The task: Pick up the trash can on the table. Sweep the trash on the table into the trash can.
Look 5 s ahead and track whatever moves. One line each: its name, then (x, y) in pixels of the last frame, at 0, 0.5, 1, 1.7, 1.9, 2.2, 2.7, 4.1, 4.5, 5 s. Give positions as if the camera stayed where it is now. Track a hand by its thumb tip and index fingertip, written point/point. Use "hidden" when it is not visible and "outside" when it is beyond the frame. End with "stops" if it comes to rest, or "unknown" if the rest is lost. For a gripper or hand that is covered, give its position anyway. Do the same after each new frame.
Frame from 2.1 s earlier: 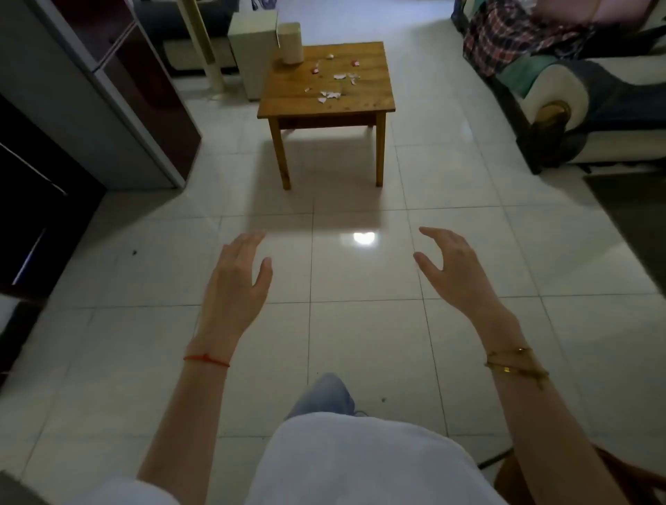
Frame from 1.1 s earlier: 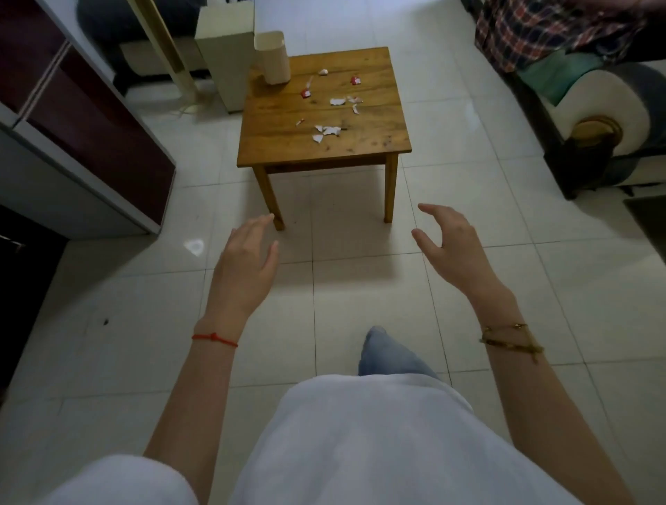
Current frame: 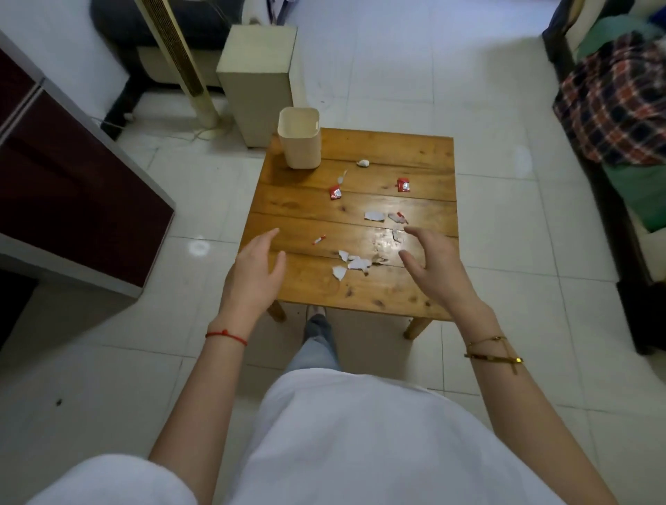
small cream plastic trash can: (300, 137) (300, 137) (300, 137) (301, 141) (306, 152) (317, 192) (341, 292) (335, 332) (334, 329) (326, 328)
large torn white paper scrap: (359, 263) (359, 263) (359, 263) (359, 263) (359, 263) (359, 263) (359, 263) (340, 327) hidden hidden
left hand: (284, 250)/(277, 225) (274, 123)/(268, 115) (284, 126)/(273, 123) (281, 137)/(283, 138) (283, 146)/(288, 146) (292, 187)/(295, 187) (315, 298)/(321, 296) (319, 336)/(323, 332) (312, 331)/(317, 325) (307, 328)/(312, 323)
right hand: (401, 251)/(405, 228) (364, 138)/(372, 127) (358, 135)/(364, 129) (353, 150)/(358, 145) (357, 160)/(363, 154) (371, 190)/(376, 182) (381, 257)/(381, 245) (349, 327)/(340, 314) (339, 266)/(341, 249) (325, 310)/(317, 293)

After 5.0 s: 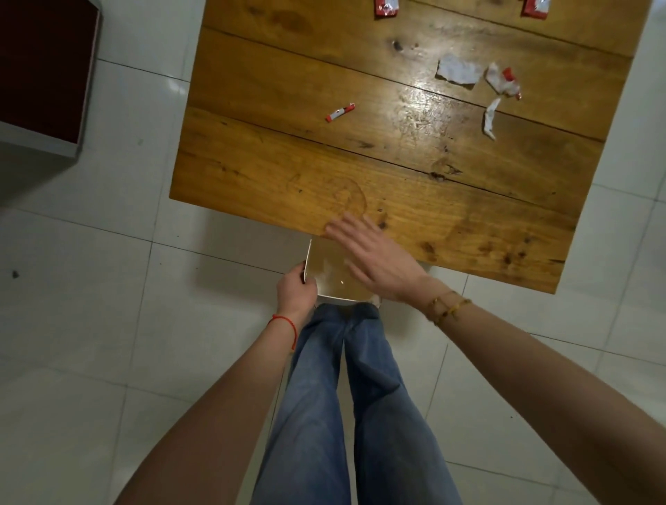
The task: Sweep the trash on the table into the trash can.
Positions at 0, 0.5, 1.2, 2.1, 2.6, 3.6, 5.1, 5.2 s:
small cream plastic trash can: (337, 271) (334, 265) (335, 305) outside outside outside (617, 127) (618, 125)
red and white wrapper strip: (340, 111) (328, 138) (324, 290) (637, 400) outside outside (601, 136) (600, 136)
red candy wrapper: (537, 7) (537, 7) (537, 7) (537, 7) (537, 7) (537, 7) (547, 34) (581, 70)
left hand: (308, 277)/(317, 265) (297, 270)/(306, 256) (293, 319)/(303, 308) (633, 420)/(624, 396) outside outside (641, 158)/(615, 152) (640, 157)/(614, 151)
right hand: (342, 262)/(330, 227) (334, 160)/(334, 126) (370, 302)/(372, 273) outside outside outside (600, 38)/(562, 33) (641, 61)/(600, 69)

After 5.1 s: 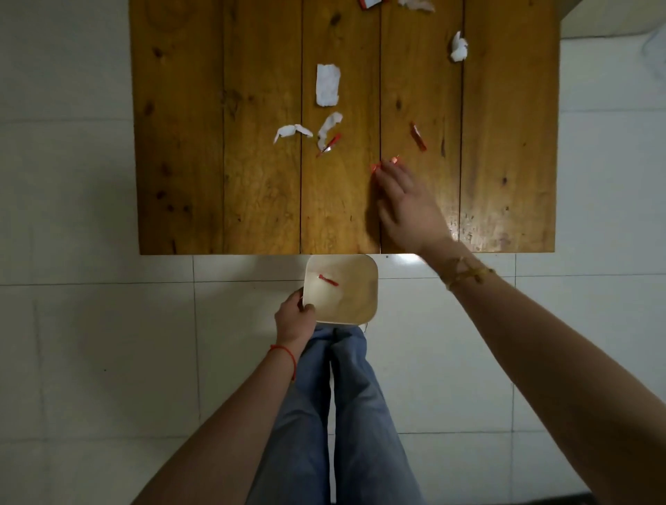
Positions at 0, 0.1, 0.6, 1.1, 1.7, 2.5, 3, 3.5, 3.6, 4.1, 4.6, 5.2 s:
small cream plastic trash can: (340, 289) (341, 289) (334, 286) (326, 284) (323, 282) (318, 287) (308, 287) (317, 319) (317, 325) (370, 372) (632, 393) outside
red candy wrapper: (385, 167) (361, 210) (315, 279) (308, 276) (303, 273) (298, 282) (294, 285) (292, 315) (290, 318) (334, 345) (558, 350) outside
twisted white paper strip: (292, 131) (292, 131) (292, 131) (292, 131) (292, 131) (285, 130) (293, 271) hidden hidden hidden hidden hidden
left hand: (306, 308)/(314, 293) (306, 306)/(314, 291) (299, 302)/(310, 286) (294, 296)/(305, 281) (286, 289)/(298, 281) (281, 301)/(294, 290) (283, 303)/(291, 292) (276, 342)/(290, 325) (272, 349)/(287, 331) (305, 378)/(326, 372) (562, 379)/(580, 375) outside
right hand: (382, 203)/(380, 169) (369, 245)/(357, 215) (402, 154)/(421, 120) (328, 301)/(311, 266) (337, 129)/(321, 95) (312, 170)/(296, 130) (322, 291)/(304, 270) (348, 314)/(338, 279) (361, 325)/(355, 289) (490, 440)/(490, 385) outside outside

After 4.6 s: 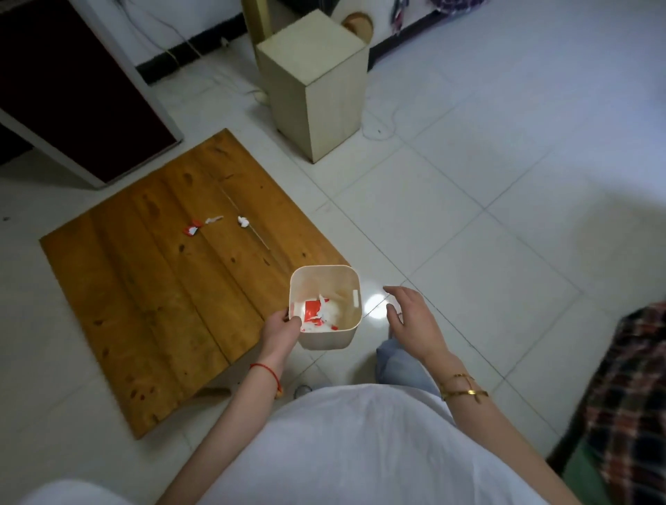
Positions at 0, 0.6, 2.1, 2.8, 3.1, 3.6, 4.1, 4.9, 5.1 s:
small cream plastic trash can: (325, 305) (410, 188) (291, 122) (292, 154) (294, 174) (290, 180) (288, 180) (289, 173) (294, 173)
red candy wrapper: (312, 309) (405, 193) (293, 131) (296, 163) (299, 181) (290, 190) (289, 191) (295, 181) (297, 179)
crumpled white paper ball: (243, 221) (243, 221) (243, 221) (243, 221) (243, 221) (275, 198) hidden hidden hidden
red candy wrapper: (193, 229) (193, 229) (193, 229) (193, 229) (193, 229) (193, 229) (187, 228) (284, 179) (287, 180)
thin translucent white scrap: (213, 220) (213, 220) (213, 220) (213, 220) (213, 220) (213, 220) (213, 220) (281, 188) hidden
left hand: (298, 319)/(304, 313) (389, 203)/(393, 199) (297, 134)/(297, 137) (305, 162)/(301, 160) (308, 179)/(303, 180) (298, 187)/(296, 191) (297, 189)/(295, 189) (295, 179)/(297, 181) (306, 175)/(303, 178)
right hand: (391, 305)/(386, 289) (483, 162)/(474, 154) (255, 86)/(242, 92) (237, 159)/(226, 171) (242, 194)/(230, 207) (272, 178)/(270, 192) (208, 205)/(189, 215) (289, 158)/(286, 174) (280, 159)/(276, 175)

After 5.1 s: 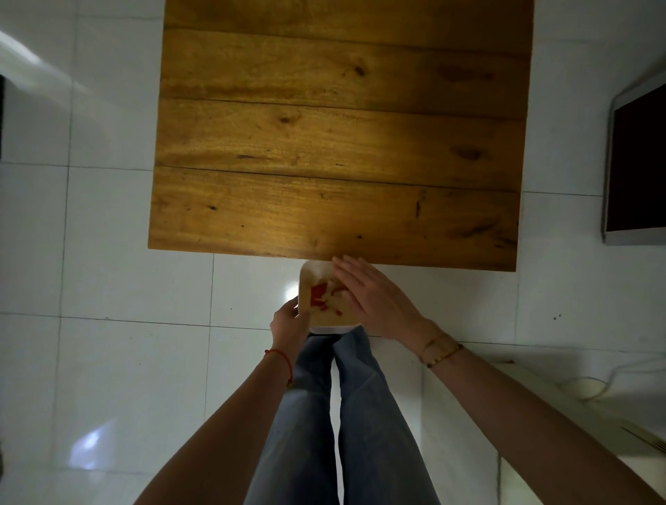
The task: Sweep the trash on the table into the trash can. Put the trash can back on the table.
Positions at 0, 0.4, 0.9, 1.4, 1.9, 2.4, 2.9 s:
small cream plastic trash can: (331, 297) (328, 295) (337, 306) (347, 246) (343, 65) outside outside
red candy wrapper: (318, 294) (315, 296) (318, 306) (325, 249) (322, 67) outside outside
red candy wrapper: (336, 280) (338, 291) (350, 305) (369, 249) (367, 42) outside outside
left hand: (306, 307)/(314, 303) (301, 315)/(311, 305) (304, 325)/(316, 318) (293, 268)/(301, 250) (297, 88)/(302, 83) (300, 2)/outside (306, 15)/(310, 2)
right hand: (343, 289)/(333, 264) (345, 273)/(340, 247) (374, 294)/(373, 261) (403, 231)/(403, 204) (404, 54)/(397, 55) outside (414, 3)/outside

